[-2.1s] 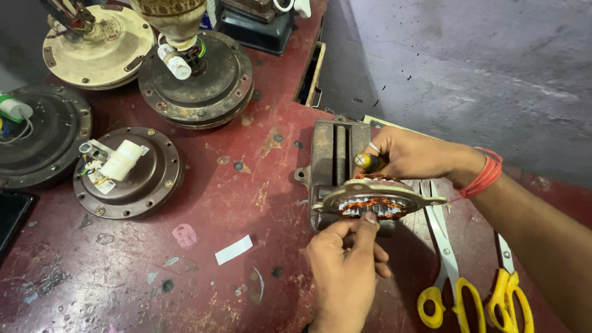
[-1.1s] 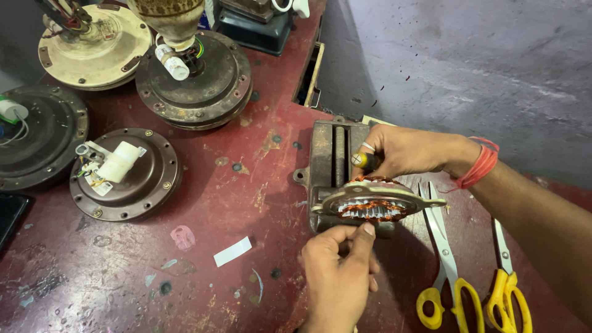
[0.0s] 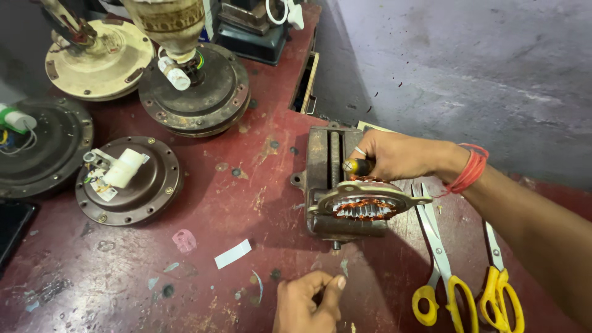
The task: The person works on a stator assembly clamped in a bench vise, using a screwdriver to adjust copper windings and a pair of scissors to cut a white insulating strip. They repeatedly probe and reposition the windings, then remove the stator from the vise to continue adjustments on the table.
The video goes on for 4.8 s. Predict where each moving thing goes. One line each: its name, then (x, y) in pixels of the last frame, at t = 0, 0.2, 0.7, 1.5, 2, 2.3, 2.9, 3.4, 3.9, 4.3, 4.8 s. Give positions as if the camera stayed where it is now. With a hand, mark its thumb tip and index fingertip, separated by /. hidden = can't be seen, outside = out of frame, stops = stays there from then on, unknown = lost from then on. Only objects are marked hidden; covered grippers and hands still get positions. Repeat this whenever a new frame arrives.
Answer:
yellow-handled screwdriver: (359, 167) (361, 167) (381, 153) (374, 307) outside outside outside outside outside outside (438, 297)
left hand: (339, 280)/(338, 293) (325, 311)/(318, 312) (362, 242)/(314, 162) (360, 224)/(351, 185) (363, 237)/(356, 193) (366, 236)/(362, 185) (366, 235)/(360, 189) (366, 234)/(360, 199) (360, 245)/(355, 188) (259, 262)/(253, 222) (306, 257)/(294, 199)
right hand: (365, 189)/(362, 187) (362, 188)/(361, 187) (363, 169)/(360, 169) (366, 305)/(376, 291) (374, 233)/(405, 175) (374, 232)/(392, 181) (370, 231)/(396, 176) (372, 233)/(397, 185) (377, 239)/(397, 185) (368, 319)/(380, 294) (453, 298)/(448, 297)

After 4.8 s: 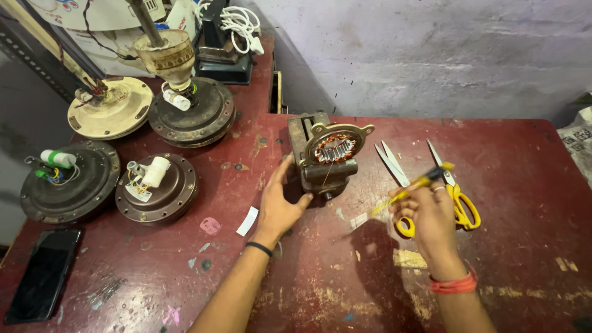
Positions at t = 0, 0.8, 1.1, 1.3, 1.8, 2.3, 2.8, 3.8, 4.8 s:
yellow-handled screwdriver: (405, 193) (389, 189) (388, 189) (387, 188) (391, 188) (377, 181) (374, 178) (393, 184) (376, 209)
left hand: (309, 196)/(290, 157) (319, 196)/(299, 161) (325, 201)/(297, 160) (325, 197)/(299, 160) (322, 202)/(300, 163) (326, 200)/(302, 162) (327, 195)/(301, 164) (282, 200)/(271, 184) (344, 161)/(330, 131)
right hand: (414, 190)/(412, 191) (388, 185)/(394, 179) (377, 188)/(385, 179) (378, 186)/(381, 183) (384, 182)/(387, 183) (355, 184)/(370, 177) (351, 183)/(366, 176) (382, 195)/(383, 188) (348, 158)/(350, 126)

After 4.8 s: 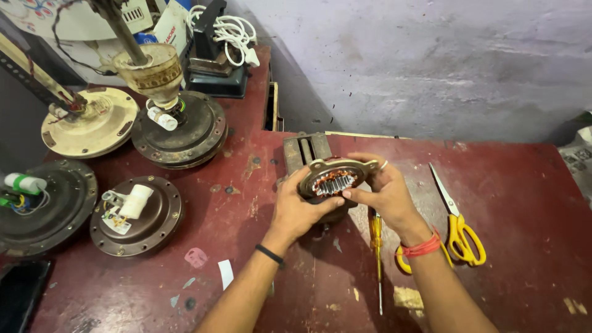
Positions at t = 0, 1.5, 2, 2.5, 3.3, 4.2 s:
yellow-handled screwdriver: (376, 242) (376, 242) (376, 242) (379, 235) (419, 206) (411, 217)
left hand: (342, 200)/(328, 165) (336, 195)/(335, 168) (338, 199)/(334, 169) (333, 198)/(332, 170) (331, 192)/(333, 168) (335, 195)/(335, 175)
right hand: (347, 194)/(349, 159) (349, 193)/(344, 174) (372, 198)/(383, 177) (379, 252)/(382, 257) (387, 199)/(394, 193) (379, 204)/(390, 197)

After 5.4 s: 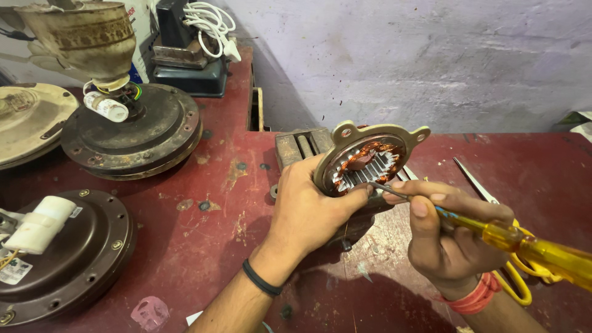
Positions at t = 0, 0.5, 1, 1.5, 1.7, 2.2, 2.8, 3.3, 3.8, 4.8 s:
yellow-handled screwdriver: (490, 233) (491, 243) (484, 255) (483, 263) (484, 264) (484, 256) (499, 245) (486, 251) (467, 276) (513, 151)
right hand: (422, 197)/(452, 190) (424, 203)/(453, 194) (418, 209)/(441, 197) (422, 216)/(435, 211) (423, 216)/(441, 209) (422, 211)/(443, 205) (439, 212)/(463, 196) (420, 213)/(440, 203) (407, 221)/(430, 218) (460, 157)/(474, 142)

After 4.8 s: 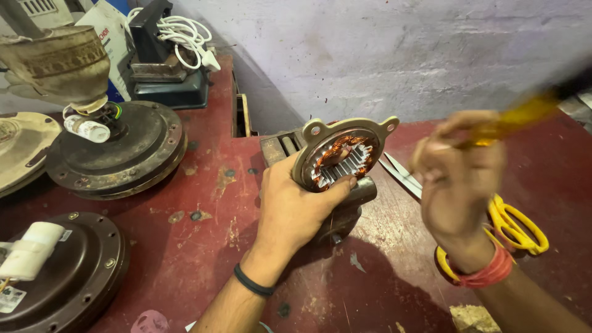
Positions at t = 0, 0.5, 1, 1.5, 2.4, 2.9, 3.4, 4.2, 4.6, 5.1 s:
yellow-handled screwdriver: (486, 132) (419, 156) (402, 139) (404, 134) (404, 124) (410, 127) (412, 127) (422, 137) (421, 134) (419, 129)
right hand: (437, 144)/(448, 127) (361, 172)/(361, 147) (373, 178)/(346, 151) (368, 170)/(339, 140) (367, 169)/(342, 136) (374, 163)/(346, 135) (379, 160)/(348, 140) (373, 165)/(352, 141) (372, 171)/(350, 137) (373, 167)/(353, 141)

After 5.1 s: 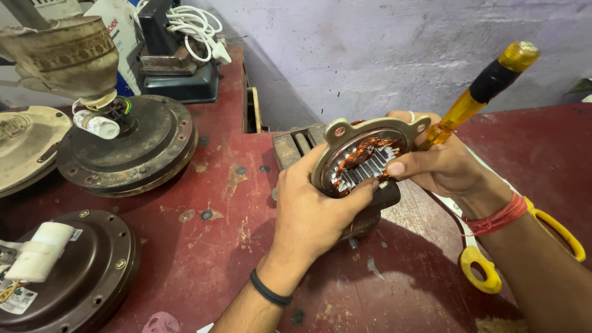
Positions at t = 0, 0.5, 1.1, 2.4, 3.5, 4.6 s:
yellow-handled screwdriver: (446, 127) (457, 120) (461, 117) (455, 125) (449, 135) (443, 130)
copper-wound stator in metal housing: (367, 159) (364, 159) (363, 163) (385, 155) (373, 150) (370, 158)
left hand: (372, 181)/(362, 144) (371, 180)/(361, 140) (376, 180)/(338, 120) (385, 149)/(393, 136) (395, 152)/(395, 142) (392, 140)/(375, 106)
right hand: (393, 167)/(371, 138) (407, 147)/(379, 135) (409, 133)/(373, 132) (392, 148)/(367, 127) (392, 146)/(386, 129) (394, 152)/(376, 138)

